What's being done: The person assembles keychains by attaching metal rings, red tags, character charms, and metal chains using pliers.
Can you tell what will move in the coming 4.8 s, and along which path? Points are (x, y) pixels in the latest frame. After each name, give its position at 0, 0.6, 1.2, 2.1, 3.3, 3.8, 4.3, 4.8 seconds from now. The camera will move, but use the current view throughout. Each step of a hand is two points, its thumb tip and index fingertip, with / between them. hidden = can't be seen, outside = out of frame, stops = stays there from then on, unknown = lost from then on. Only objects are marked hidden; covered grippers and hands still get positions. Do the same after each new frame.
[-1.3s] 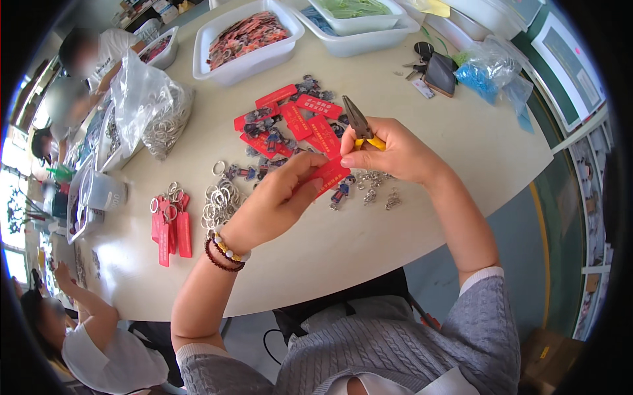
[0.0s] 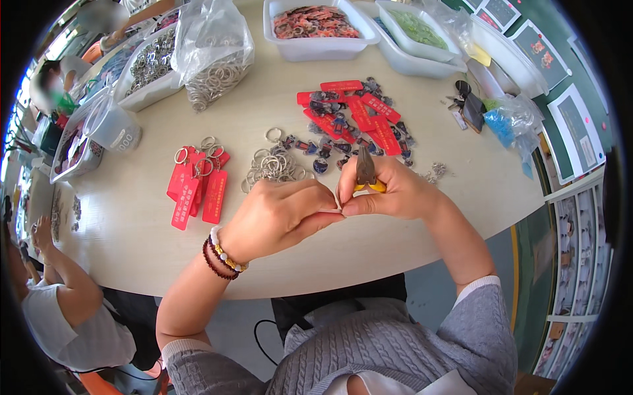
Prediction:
yellow-handled needle-nose pliers: (367, 176) (337, 220) (321, 152) (356, 144) (370, 147) (368, 148) stops
red rectangular tag: (327, 210) (300, 192) (275, 175) (275, 167) (298, 181) (291, 194) stops
metal key ring with short chain: hidden hidden hidden (317, 158) (330, 158) (328, 161) stops
left hand: (333, 218)/(327, 207) (303, 231)/(311, 219) (287, 176)/(285, 166) (280, 167)/(285, 160) (303, 187)/(309, 174) (303, 192)/(304, 179) (304, 195)/(304, 182) (307, 195)/(305, 184)
right hand: (344, 212)/(350, 199) (339, 233)/(335, 215) (296, 168)/(304, 169) (332, 160)/(328, 154) (348, 156)/(343, 149) (346, 158)/(340, 149) stops

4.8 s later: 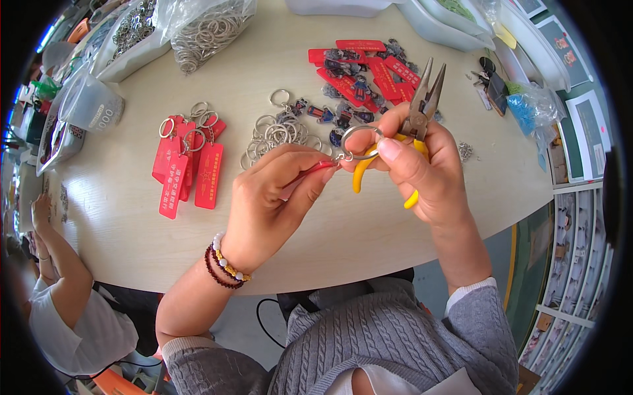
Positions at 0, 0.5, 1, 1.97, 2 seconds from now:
yellow-handled needle-nose pliers: (413, 129) (407, 137) (360, 164) (330, 170) (330, 169)
red rectangular tag: (306, 177) (302, 165) stops
metal key ring with short chain: (361, 142) (335, 189) (312, 181) hidden hidden
left hand: (328, 176)/(325, 162) (312, 165)/(313, 147) (303, 166)/(307, 143) (288, 162)/(295, 141) (288, 162)/(296, 142)
right hand: (388, 143)/(380, 126) (396, 143)/(371, 145) (367, 176)/(356, 140) (337, 186)/(348, 173) (336, 186)/(349, 174)

